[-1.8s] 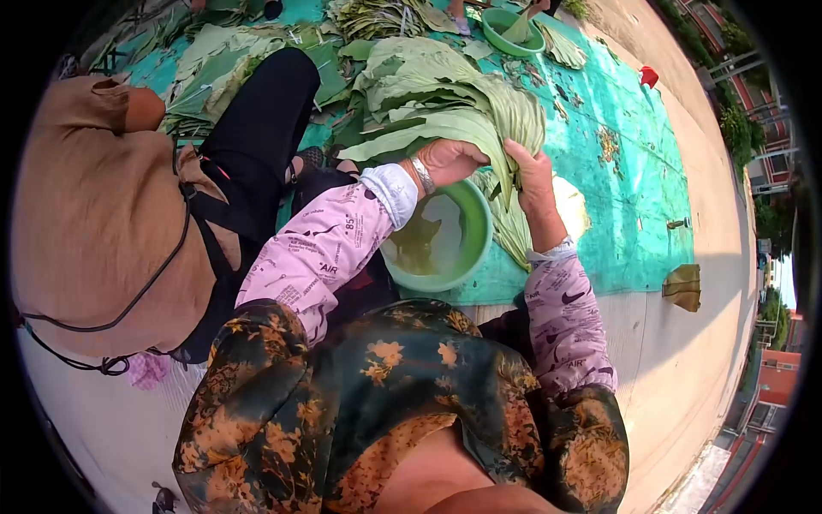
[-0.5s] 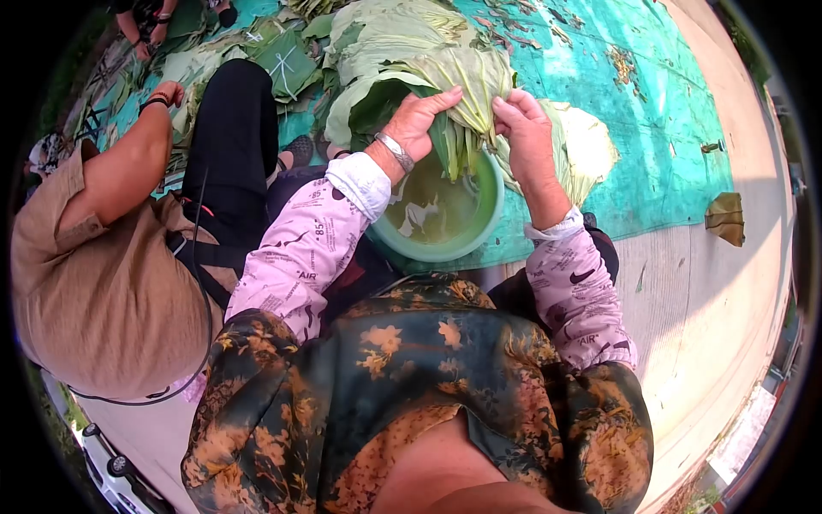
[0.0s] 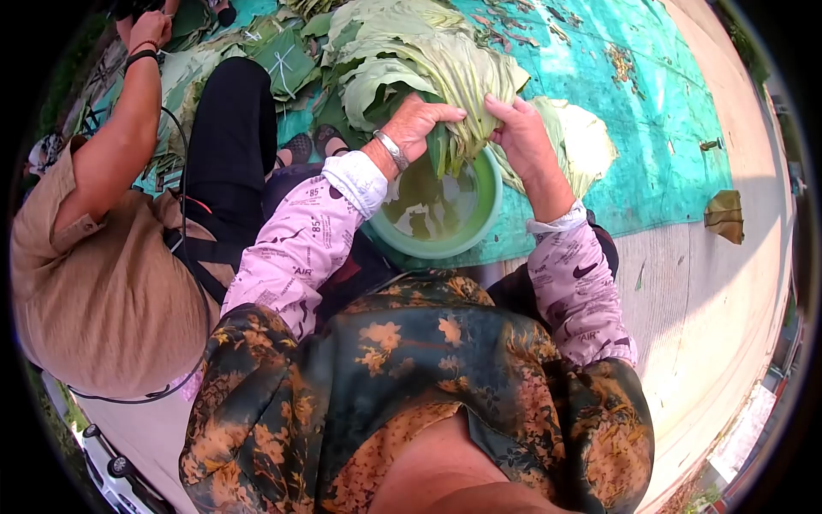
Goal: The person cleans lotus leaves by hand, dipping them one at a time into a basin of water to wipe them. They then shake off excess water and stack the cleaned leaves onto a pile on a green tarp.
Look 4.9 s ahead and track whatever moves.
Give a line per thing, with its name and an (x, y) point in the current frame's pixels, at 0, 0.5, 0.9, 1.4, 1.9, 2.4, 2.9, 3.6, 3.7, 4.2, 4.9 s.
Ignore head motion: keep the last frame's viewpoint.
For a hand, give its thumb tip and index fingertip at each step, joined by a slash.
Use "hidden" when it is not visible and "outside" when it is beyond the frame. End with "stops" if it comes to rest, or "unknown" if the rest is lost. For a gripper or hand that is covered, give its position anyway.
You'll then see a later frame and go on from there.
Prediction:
bunch of lotus leaves: (430, 80) (408, 76) (385, 98) (413, 81) (333, 34) (321, 49) (339, 32) (386, 22) (385, 25) (359, 22) (340, 39)
pale green lotus leaf: (495, 80) (517, 73) (437, 158) (422, 189) (453, 231) (446, 217) (442, 202) (434, 179) (432, 169) (440, 219) (442, 192)
left hand: (463, 112)/(466, 91) (413, 73)/(419, 68) (370, 32)/(376, 31) (385, 24)/(388, 19) (385, 27)/(376, 13) (393, 33)/(384, 17) (399, 34)/(396, 18) (397, 41)/(403, 29) (398, 43)/(403, 31) (400, 34)/(398, 21) (400, 52)/(400, 43)
right hand: (493, 100)/(488, 95) (528, 93)/(524, 84) (460, 189)/(465, 188) (453, 208)/(459, 212) (448, 190)/(448, 189) (443, 169)/(433, 153) (421, 208)/(414, 184) (448, 166)/(442, 160) (453, 171)/(451, 167) (443, 195)/(444, 194) (472, 201)/(471, 200)

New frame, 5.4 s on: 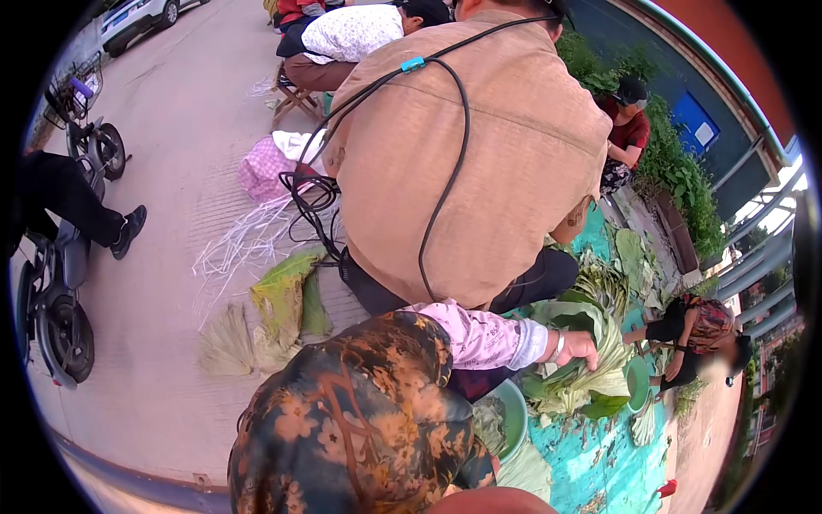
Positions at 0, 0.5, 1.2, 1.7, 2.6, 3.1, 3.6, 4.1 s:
bunch of lotus leaves: (588, 350) (587, 331) (591, 353) (592, 353) (585, 357) (589, 362) (587, 373) (588, 384)
pale green lotus leaf: (489, 421) (492, 433) (495, 449) (494, 449) (487, 437) stops
left hand: (594, 369)/(599, 367) (592, 346)/(596, 341) (597, 364)/(602, 357) (594, 365)/(598, 363) (588, 377)/(594, 375) (584, 379)/(591, 377) (584, 378)/(589, 377) (579, 364)/(586, 366)
right hand: (483, 453)/(488, 451) (487, 460)/(494, 456) (486, 468)/(493, 464) (496, 463)/(499, 462) (500, 449)/(498, 450) (502, 448)/(501, 446) (496, 442)/(495, 439) (484, 443)/(483, 442)

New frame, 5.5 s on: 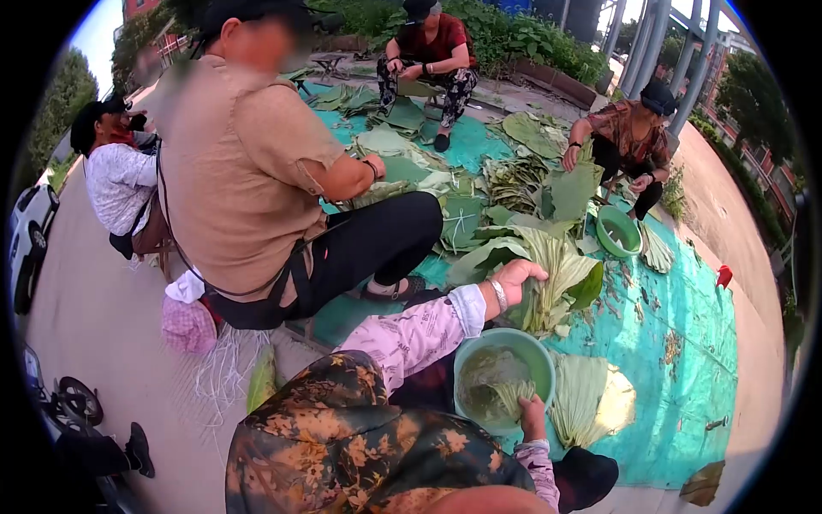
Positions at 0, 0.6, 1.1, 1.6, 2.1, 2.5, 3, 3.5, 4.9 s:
bunch of lotus leaves: (546, 270) (542, 266) (536, 290) (541, 274) (546, 260) (554, 261) (561, 269) (567, 275) (571, 280)
pale green lotus leaf: (510, 396) (499, 393) (517, 387) (525, 387) (572, 384) (630, 382) (609, 400) stops
left hand: (543, 275)/(550, 270) (550, 270)/(554, 266) (547, 267)/(554, 265) (544, 255)/(552, 253) (537, 256)/(541, 249) (534, 258)/(538, 249) (546, 265)/(548, 259) (554, 271)/(553, 265) (570, 281)/(566, 275)
right hand: (520, 400)/(520, 396) (516, 404)/(516, 399) (529, 393)/(527, 388) (542, 394)/(540, 389) (593, 391)/(592, 386) (652, 375)/(652, 373) (604, 412)/(604, 413) (592, 428)/(592, 432) (622, 404)/(623, 404)

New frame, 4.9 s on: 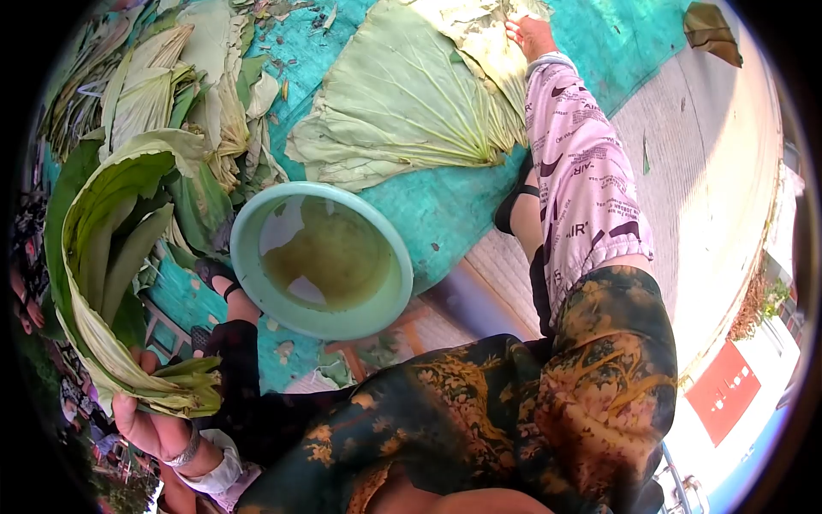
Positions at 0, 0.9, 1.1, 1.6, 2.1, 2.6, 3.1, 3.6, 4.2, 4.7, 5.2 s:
bunch of lotus leaves: (116, 276) (112, 282) (112, 277) (119, 287) (118, 274) (122, 268) (132, 256) (138, 251) (127, 260) (125, 267) (124, 273)
pale green lotus leaf: (485, 32) (495, 36) (493, 57) (490, 33) (489, 30) (487, 36) (491, 41) (492, 40) (489, 37) stops
left hand: (128, 397)/(115, 350) (134, 405)/(116, 351) (139, 410)/(114, 350) (132, 404)/(121, 350) (134, 398)/(119, 348) (135, 391)/(119, 337) (143, 379)/(127, 326) (142, 371)/(128, 326) (134, 385)/(119, 330) (134, 393)/(121, 345) (137, 400)/(122, 350)
right hand: (515, 17)/(515, 13) (458, 29)/(468, 25) (463, 16)/(462, 11) (492, 75)/(502, 69) (498, 41)/(501, 36) (507, 8)/(508, 9) (515, 12)/(510, 13) (506, 17)/(512, 12) (501, 13)/(512, 10) (460, 11)/outside (481, 7)/outside

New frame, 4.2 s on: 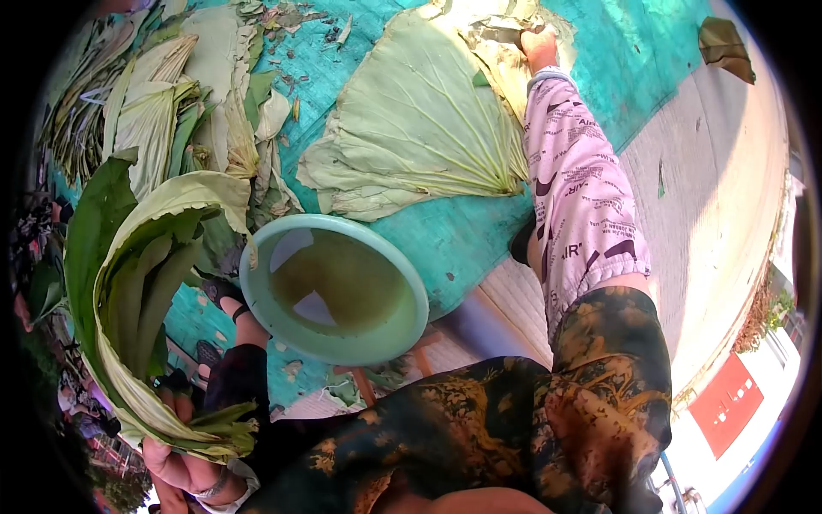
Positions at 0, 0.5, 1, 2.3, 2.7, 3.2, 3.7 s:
bunch of lotus leaves: (141, 319) (139, 323) (139, 328) (148, 344) (158, 342) (151, 322) (181, 344)
pale green lotus leaf: (514, 54) (518, 52) (520, 52) (478, 72) stops
pale green lotus leaf: hidden hidden hidden (141, 331) (143, 329) (157, 275) (335, 238)
left hand: (165, 441)/(142, 387) (165, 446)/(145, 400) (167, 450)/(145, 402) (164, 358)/(154, 329) (166, 350)/(149, 322) (138, 325)/(135, 311) (122, 346)/(120, 339)
right hand: (528, 30)/(540, 27) (487, 28)/(515, 17) (510, 25)/(538, 18) (182, 354)/(189, 335) (161, 345)/(160, 329) (245, 324)/(237, 300) (419, 270)/(425, 269)

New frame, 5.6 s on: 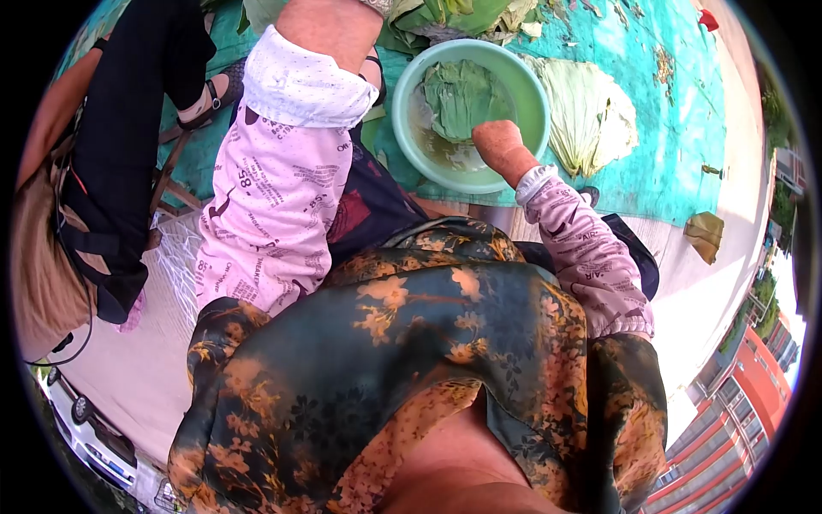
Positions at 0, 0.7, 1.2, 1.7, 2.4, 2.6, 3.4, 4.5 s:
pale green lotus leaf: hidden hidden (489, 109) (607, 76) (587, 89) (612, 73) (566, 93) (659, 119)

